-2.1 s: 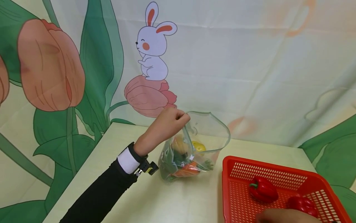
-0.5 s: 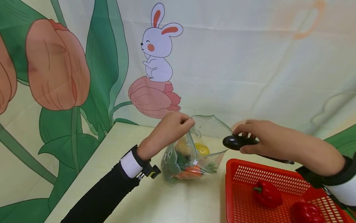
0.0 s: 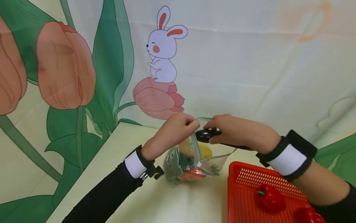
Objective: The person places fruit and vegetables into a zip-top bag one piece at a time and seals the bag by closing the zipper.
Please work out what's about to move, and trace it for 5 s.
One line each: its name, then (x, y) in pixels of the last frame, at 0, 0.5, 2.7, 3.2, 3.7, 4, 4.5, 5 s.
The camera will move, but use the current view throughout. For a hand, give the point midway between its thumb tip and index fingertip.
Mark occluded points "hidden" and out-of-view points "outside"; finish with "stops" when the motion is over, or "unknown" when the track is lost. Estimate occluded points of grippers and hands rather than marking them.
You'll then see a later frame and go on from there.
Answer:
dark purple eggplant: (214, 136) (214, 147) (190, 157) stops
yellow ribbed vegetable: hidden hidden hidden hidden outside (289, 206) (237, 140) (206, 143)
right hand: (207, 138) (195, 141) unknown

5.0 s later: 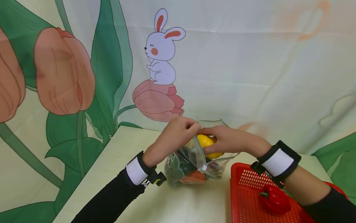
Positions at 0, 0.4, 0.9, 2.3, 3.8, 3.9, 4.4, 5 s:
clear zip-top bag with green print: (196, 158) (195, 158) (196, 158) (202, 156) (203, 155) (202, 156) (199, 157) (198, 158)
yellow ribbed vegetable: (207, 145) (204, 147) (209, 154) stops
red bell pepper: (275, 199) (275, 199) (275, 199) (273, 205) (261, 174) (256, 170) (227, 146) (213, 141)
left hand: (191, 130) (192, 131) (192, 130) (193, 129) (194, 130) (194, 130) (195, 131) (198, 130)
right hand: (198, 143) (196, 146) (212, 146) (261, 203) (245, 177) (241, 173) (215, 149) (203, 143)

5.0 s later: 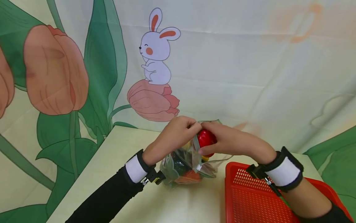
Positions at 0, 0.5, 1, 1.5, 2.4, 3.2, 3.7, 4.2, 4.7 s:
red bell pepper: (206, 141) (196, 145) stops
red bell pepper: (308, 218) (308, 218) (308, 218) (308, 218) (300, 216) (289, 204) (265, 165) (233, 143) (212, 140)
right hand: (197, 143) (192, 148) (199, 152) (250, 157) (285, 213) (275, 200) (251, 163) (224, 141) (206, 138)

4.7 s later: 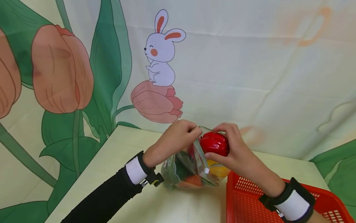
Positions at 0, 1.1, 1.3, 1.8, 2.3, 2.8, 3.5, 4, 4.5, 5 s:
clear zip-top bag with green print: (195, 161) (199, 161) (198, 153) (204, 148) (200, 152) (198, 157) (201, 158) (199, 154) (205, 146) (208, 149)
dark purple eggplant: hidden hidden hidden hidden hidden hidden hidden hidden (204, 166) (208, 173)
yellow ribbed vegetable: (218, 168) (218, 168) (211, 158) (221, 144) (215, 149) (210, 152) (215, 154) (203, 145) (205, 134) (208, 138)
red bell pepper: (194, 149) (192, 139) (192, 137) (194, 135) (191, 135) (188, 140) (194, 144) (184, 149) (191, 152) (195, 158)
red bell pepper: (214, 144) (205, 153) (188, 153) (192, 150) (190, 152) (191, 162) (197, 169) (203, 165) (217, 153) (222, 159)
left hand: (193, 134) (188, 132) (180, 123) (170, 112) (172, 119) (188, 112) (196, 115) (187, 109) (179, 110) (182, 123)
right hand: (209, 142) (234, 160) (237, 150) (242, 120) (232, 128) (219, 138) (225, 173) (233, 156) (236, 129) (240, 135)

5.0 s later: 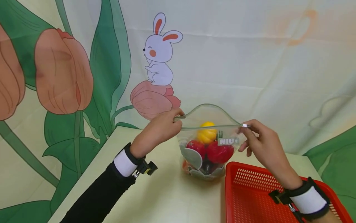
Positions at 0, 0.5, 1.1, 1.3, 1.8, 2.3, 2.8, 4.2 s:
clear zip-top bag with green print: (207, 144) (200, 150) (200, 154) (200, 158) (201, 161) (199, 162) (200, 162) (201, 166)
dark purple eggplant: (208, 167) (202, 172) (200, 173) (200, 173) (199, 175) (197, 179) (199, 179) (207, 185)
yellow ribbed vegetable: (207, 133) (197, 138) (200, 137) hidden hidden hidden hidden (197, 151)
red bell pepper: (196, 151) (190, 156) (192, 158) (192, 160) (192, 163) (192, 166) (194, 166) (193, 169)
red bell pepper: (220, 152) (213, 157) (213, 157) (214, 158) (214, 161) (212, 165) (213, 165) (216, 167)
left hand: (181, 119) (173, 126) (188, 124) (214, 130) (224, 140) (219, 139) (213, 142) (193, 143)
right hand: (237, 129) (230, 131) (225, 136) (224, 137) (226, 140) (226, 139) (227, 141) (232, 137)

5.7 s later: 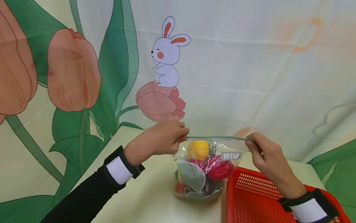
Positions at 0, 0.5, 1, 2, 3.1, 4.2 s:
clear zip-top bag with green print: (205, 167) (204, 165) (208, 165) (202, 176) (192, 177) (191, 176)
dark purple eggplant: (210, 185) (210, 184) (213, 182) (204, 201) hidden hidden
yellow ribbed vegetable: (199, 150) (200, 148) (204, 147) (199, 157) (193, 148) (194, 145)
red bell pepper: (196, 167) (197, 165) (201, 163) (195, 177) hidden hidden
red bell pepper: (219, 168) (219, 167) (223, 166) (219, 182) (208, 163) (203, 153)
left hand: (181, 140) (176, 137) (171, 133) (171, 134) (183, 136) (193, 150)
right hand: (243, 144) (244, 143) (250, 143) (240, 148) (212, 147) (203, 151)

